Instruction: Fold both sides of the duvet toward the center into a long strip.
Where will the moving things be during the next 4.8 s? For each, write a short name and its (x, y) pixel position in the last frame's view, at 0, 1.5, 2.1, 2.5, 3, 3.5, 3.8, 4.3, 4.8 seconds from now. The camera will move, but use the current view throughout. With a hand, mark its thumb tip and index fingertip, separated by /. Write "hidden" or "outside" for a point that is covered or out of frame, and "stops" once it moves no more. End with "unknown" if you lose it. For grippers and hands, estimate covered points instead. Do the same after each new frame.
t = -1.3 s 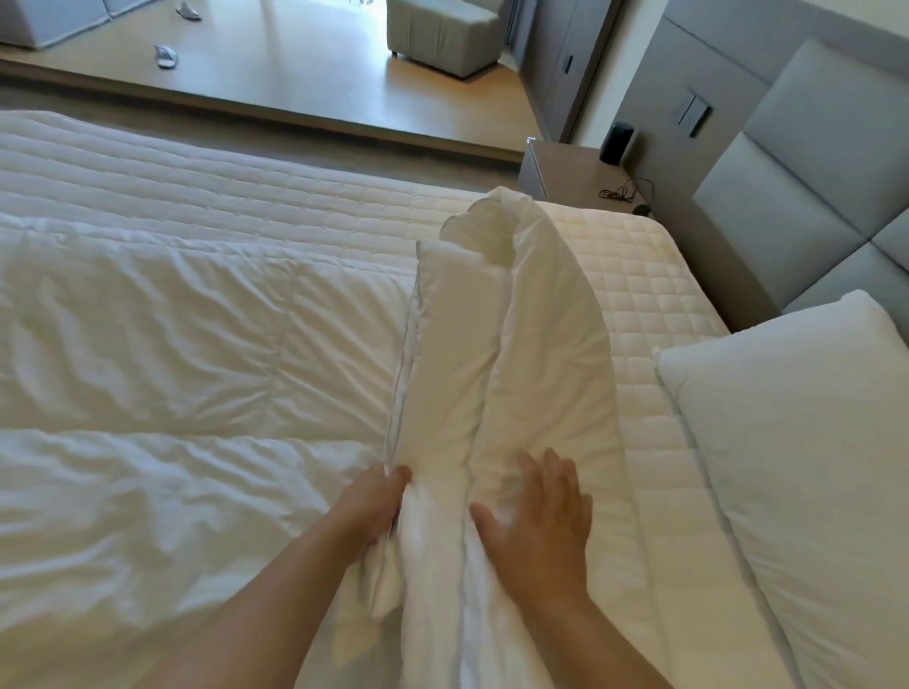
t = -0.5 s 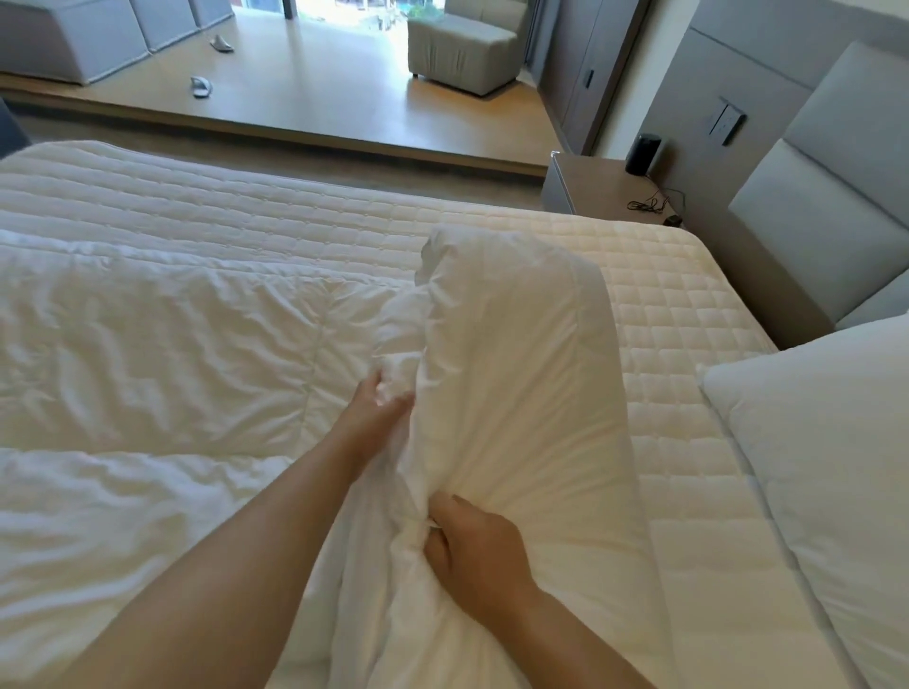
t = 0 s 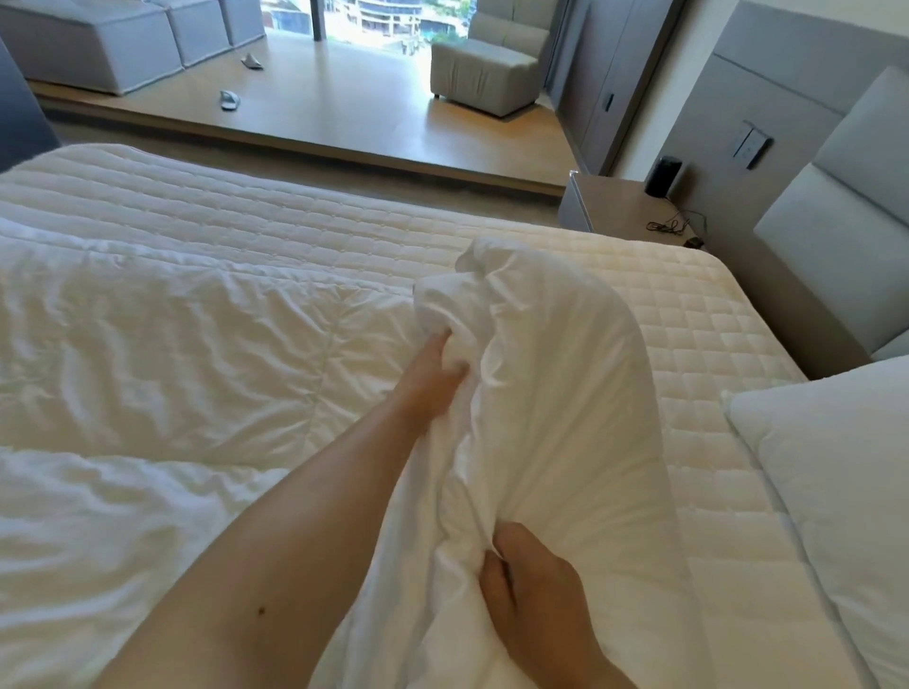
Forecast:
white duvet: (369, 398) (297, 432) (289, 463) (305, 483) (360, 438) (367, 445) (372, 437) (342, 474) (314, 492)
left hand: (474, 362)/(462, 327) (432, 374)/(430, 339) (357, 469)/(365, 488) (324, 403)/(317, 409) (403, 313)/(419, 320) (402, 305)/(375, 264) (416, 362)/(418, 328) (406, 373)/(409, 341) (351, 423)/(355, 384)
right hand: (484, 557)/(489, 559) (410, 523)/(402, 529) (353, 504)/(350, 508) (327, 533)/(335, 541) (322, 560)/(329, 563) (325, 558)/(331, 561) (277, 567)/(295, 544) (244, 655)/(276, 578) (228, 666)/(274, 589)

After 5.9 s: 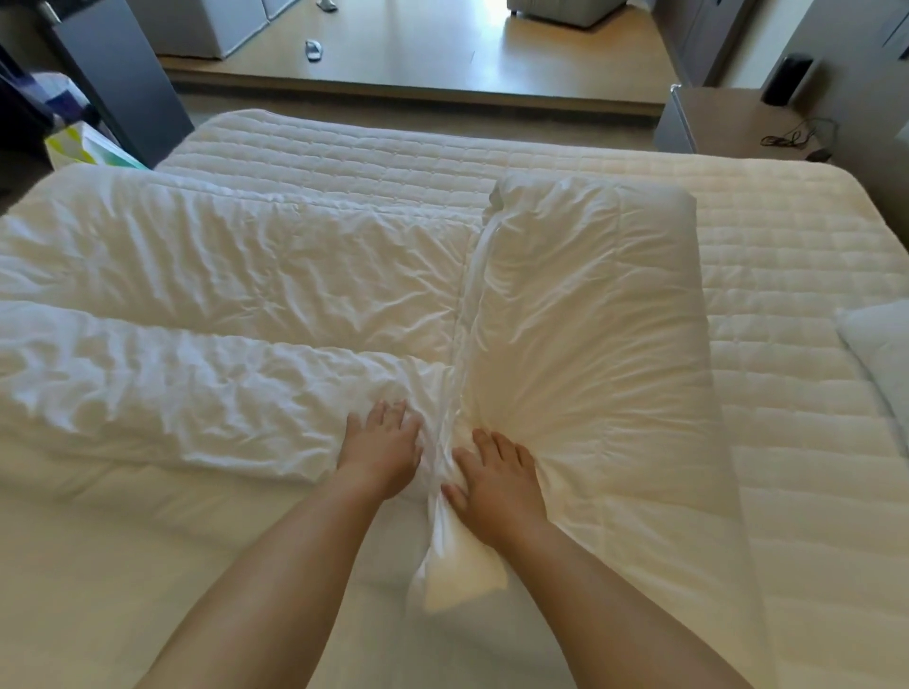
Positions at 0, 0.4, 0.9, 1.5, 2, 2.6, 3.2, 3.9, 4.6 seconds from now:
white duvet: (391, 362) (313, 345) (197, 329) (176, 330) (147, 330) (149, 324) (271, 340) (369, 352) (428, 340)
left hand: (419, 439)/(415, 408) (300, 397)/(295, 370) (66, 371)/(61, 343) outside outside outside/(7, 282) (241, 445)/(270, 416) (345, 481)/(365, 416) (314, 375)/(317, 350)
right hand: (446, 481)/(455, 447) (341, 429)/(359, 400) (118, 397)/(148, 364) (90, 420)/(121, 391) (113, 422)/(151, 403) (144, 343)/(144, 363) (263, 274)/(304, 260) (394, 245)/(399, 246) (352, 323)/(378, 295)

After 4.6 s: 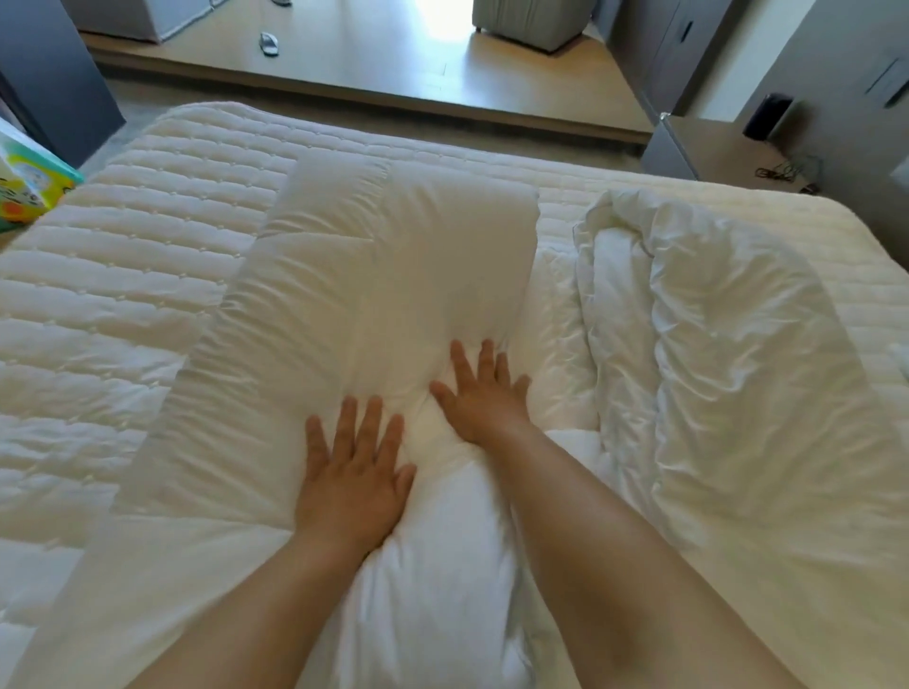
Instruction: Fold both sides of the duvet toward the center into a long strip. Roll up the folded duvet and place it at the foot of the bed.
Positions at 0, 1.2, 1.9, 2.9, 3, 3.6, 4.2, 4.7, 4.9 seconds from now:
white duvet: (547, 405) (594, 423) (587, 401) (281, 311) (219, 313) (262, 298) (306, 326) (304, 302) (304, 294)
left hand: (409, 462)/(392, 420) (560, 449)/(527, 407) (499, 357)/(481, 337) outside outside (144, 507)/(139, 428) (261, 402)/(245, 363) (268, 415)/(249, 367) (269, 411)/(246, 361)
right hand: (436, 382)/(459, 343) outside/(902, 455) outside (95, 306)/(134, 309) (74, 338)/(124, 343) (290, 126)/(321, 89) (278, 230)/(304, 198) (251, 178)/(281, 144) (190, 143)/(206, 117)

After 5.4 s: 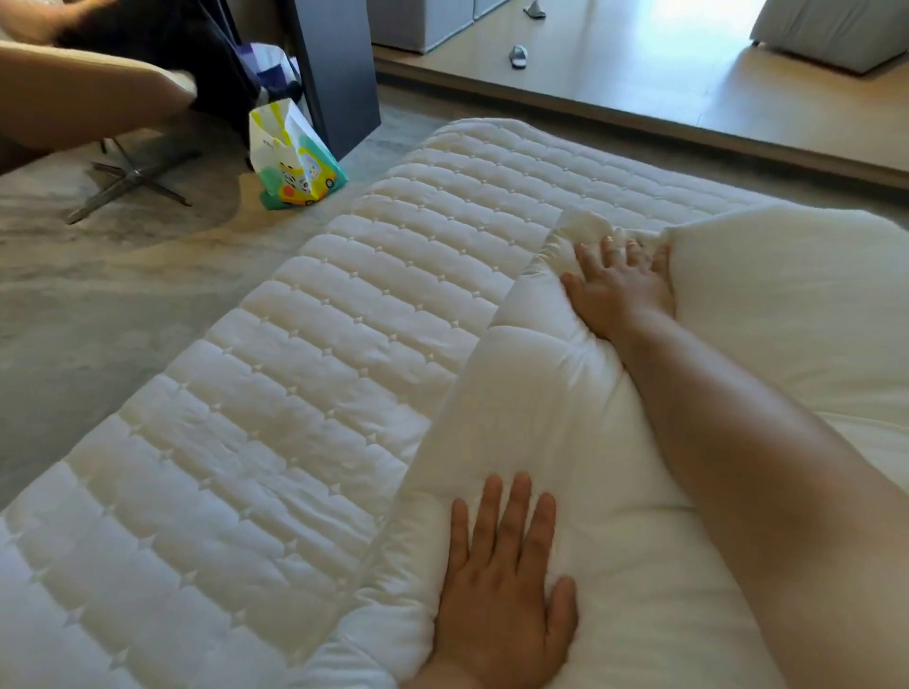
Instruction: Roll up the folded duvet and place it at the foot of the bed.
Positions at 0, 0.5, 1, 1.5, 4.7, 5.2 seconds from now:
white duvet: (625, 455) (661, 462) (682, 551) (667, 602) hidden outside
left hand: (562, 586)/(539, 497) (586, 583)/(567, 504) (608, 595)/(576, 490) (632, 655)/(591, 517) unknown
right hand: (568, 272)/(582, 245) (751, 418)/(796, 367) outside outside unknown

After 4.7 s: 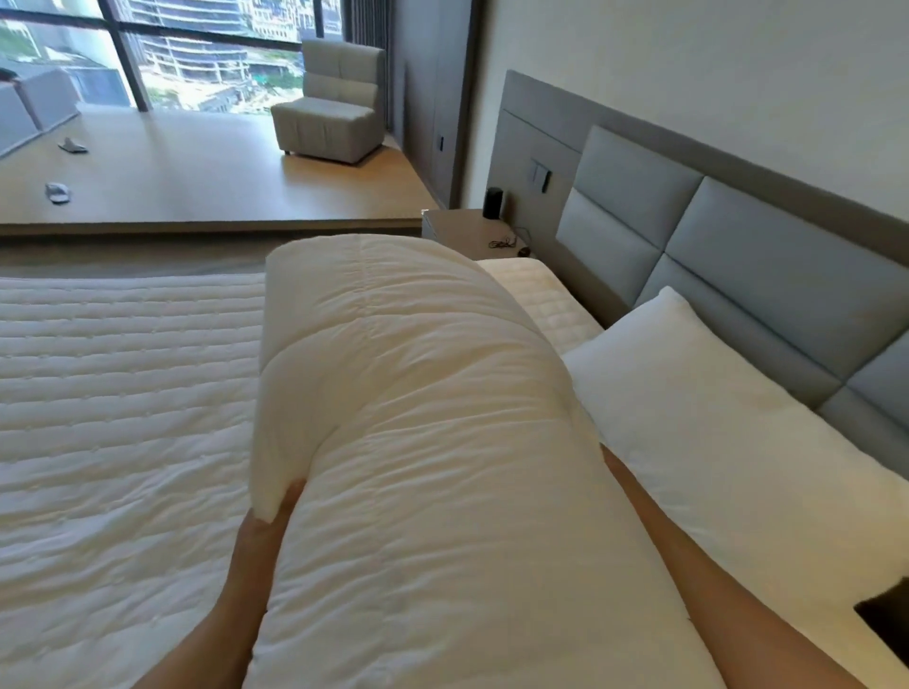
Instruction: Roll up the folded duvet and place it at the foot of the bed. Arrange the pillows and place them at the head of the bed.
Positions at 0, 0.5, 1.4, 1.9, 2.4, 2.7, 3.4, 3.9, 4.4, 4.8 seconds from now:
white duvet: hidden (485, 435) (471, 423) (448, 416) (453, 425) (446, 428) (437, 424) stops
white pillow: (739, 455) (739, 455) (739, 455) (739, 455) (739, 455) (739, 455) (739, 455) (723, 459) (702, 467) (712, 463)

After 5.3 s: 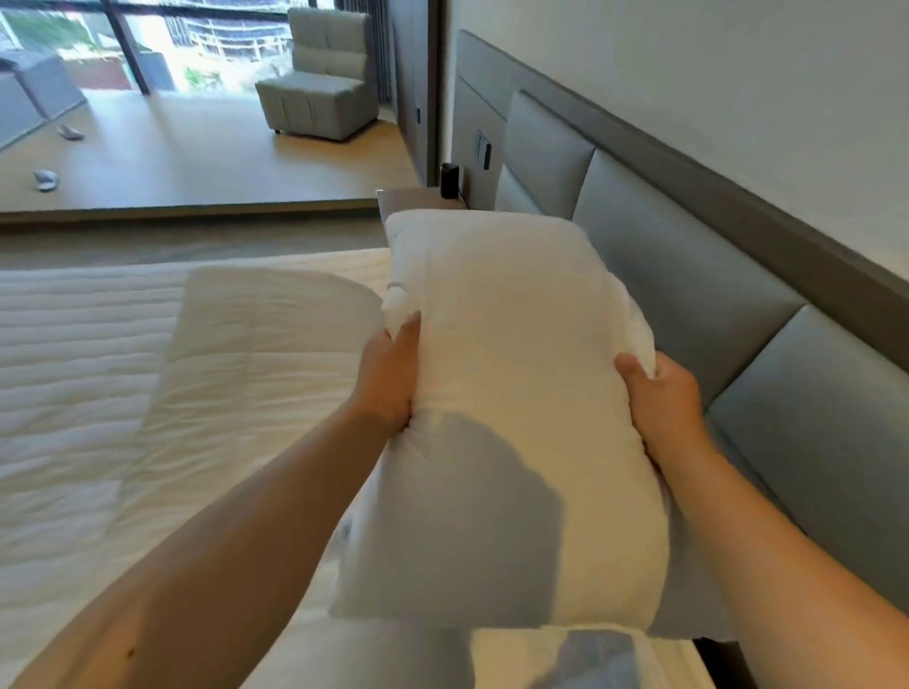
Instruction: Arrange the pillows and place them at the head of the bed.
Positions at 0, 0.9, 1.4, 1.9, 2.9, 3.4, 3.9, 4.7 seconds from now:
white duvet: (256, 412) (256, 412) (256, 412) (256, 412) (303, 469) (309, 473) (410, 455) (538, 448)
white pillow: (518, 419) outside outside outside outside outside outside hidden
left hand: (416, 313)/(427, 326) outside outside (7, 471)/outside (177, 474)/(131, 500) (163, 464)/(159, 494) (267, 441)/(270, 455) (448, 422)/(453, 445)
right hand: (622, 355)/(615, 364) outside (22, 605)/(84, 582) (94, 447)/(106, 432) (357, 445)/(402, 447) (386, 441)/(397, 458) (512, 418)/(511, 427) (641, 423)/(646, 438)

